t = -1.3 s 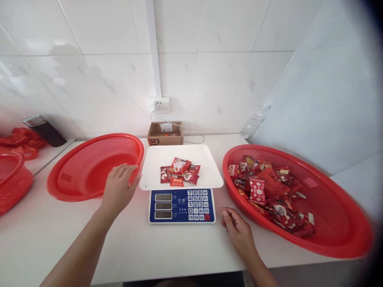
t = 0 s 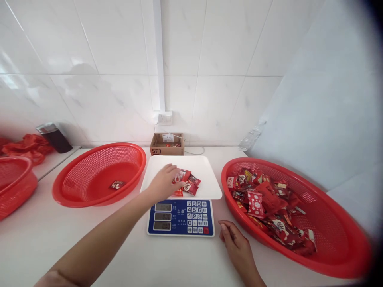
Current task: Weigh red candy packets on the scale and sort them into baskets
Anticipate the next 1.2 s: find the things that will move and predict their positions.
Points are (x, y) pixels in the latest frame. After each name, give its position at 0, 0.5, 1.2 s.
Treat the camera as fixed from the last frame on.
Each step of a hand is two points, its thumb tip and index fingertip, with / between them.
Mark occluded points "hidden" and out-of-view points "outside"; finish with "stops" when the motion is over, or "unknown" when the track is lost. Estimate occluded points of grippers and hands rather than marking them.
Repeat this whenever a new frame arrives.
red and white candy packet: (179, 175) (152, 157) (116, 178)
left hand: (181, 181)/(179, 171) (150, 161)/(154, 158) (180, 191)/(179, 191)

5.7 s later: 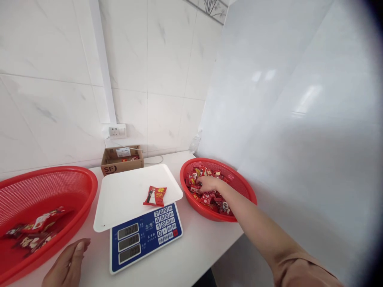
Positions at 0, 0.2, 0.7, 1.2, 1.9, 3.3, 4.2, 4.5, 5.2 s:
red candy packet with white label: hidden hidden (186, 174) (135, 202) (128, 206) (128, 206) (128, 206) (127, 207) (135, 204)
small dark candy packet: hidden hidden hidden hidden (144, 183) (142, 191) stops
right hand: (201, 194)/(197, 186) (200, 194)/(196, 186) (191, 177)/(190, 171) (144, 197)/(142, 182) (137, 188)/(134, 184) (190, 211)/(187, 208) (153, 217)/(150, 204) (118, 239)/(117, 222) (204, 180)/(199, 176)

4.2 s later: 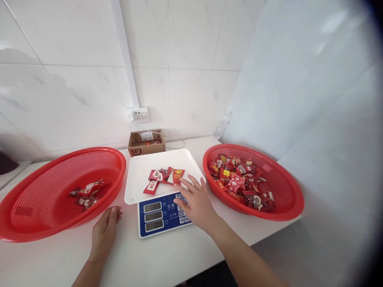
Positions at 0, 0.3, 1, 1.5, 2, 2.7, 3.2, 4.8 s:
small red and yellow candy packet: hidden hidden hidden (215, 162) (159, 173) (159, 178) stops
right hand: (175, 199)/(171, 187) (143, 214)/(142, 199) (231, 168)/(225, 163) (215, 164)/(213, 157) (159, 178)/(158, 172) (216, 211)/(212, 212) (210, 205)/(206, 208) (210, 206)/(206, 208)

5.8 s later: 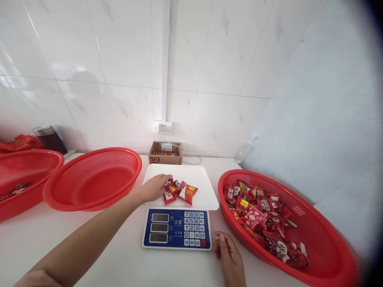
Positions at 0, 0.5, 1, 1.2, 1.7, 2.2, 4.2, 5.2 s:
red candy packet with white label: (169, 196) (169, 196) (169, 196) (169, 195) (145, 169) (126, 171) stops
dark red candy packet with white circle: (168, 183) (118, 180) hidden hidden hidden hidden hidden hidden
left hand: (163, 187)/(173, 177) (165, 186)/(165, 178) (141, 170)/(142, 165) (159, 194)/(169, 189) (147, 175)/(148, 168) (170, 182)/(177, 179) unknown
right hand: (221, 235)/(214, 234) (220, 235)/(214, 234) (221, 234)/(214, 234) (220, 235)/(214, 234) (221, 235)/(214, 235) (222, 235)/(215, 234) (251, 218)/(242, 198) (219, 178)/(217, 169)

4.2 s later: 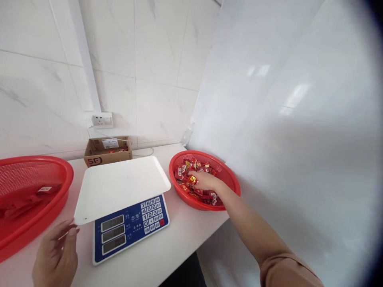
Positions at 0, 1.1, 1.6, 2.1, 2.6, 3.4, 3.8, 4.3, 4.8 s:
red candy packet with white label: hidden (170, 156) (131, 183) stops
red and cream candy packet: hidden hidden hidden (189, 164) (163, 159) (144, 179) stops
right hand: (195, 186)/(188, 174) (168, 163)/(166, 156) (146, 168)/(142, 166) (187, 165)/(192, 160) (162, 164)/(159, 156) (152, 177)/(143, 172) (129, 198)/(115, 198) (182, 179)/(176, 176) (196, 177)/(193, 171)

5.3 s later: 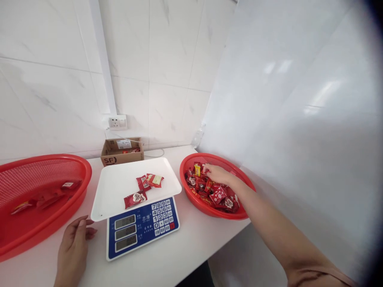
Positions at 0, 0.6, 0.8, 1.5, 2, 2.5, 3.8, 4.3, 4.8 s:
small dark candy packet: hidden (203, 173) (193, 169) (164, 186) (159, 191) (161, 187) stops
dark red candy packet with white circle: hidden hidden hidden hidden hidden (178, 183) (195, 197) hidden hidden
right hand: (207, 173)/(203, 175) (201, 178)/(199, 171) (193, 171)/(191, 165) (165, 190)/(161, 181) (161, 193)/(154, 187) (170, 182)/(171, 170) (193, 193)/(192, 187) (214, 181)/(209, 175) (204, 168)/(202, 170)

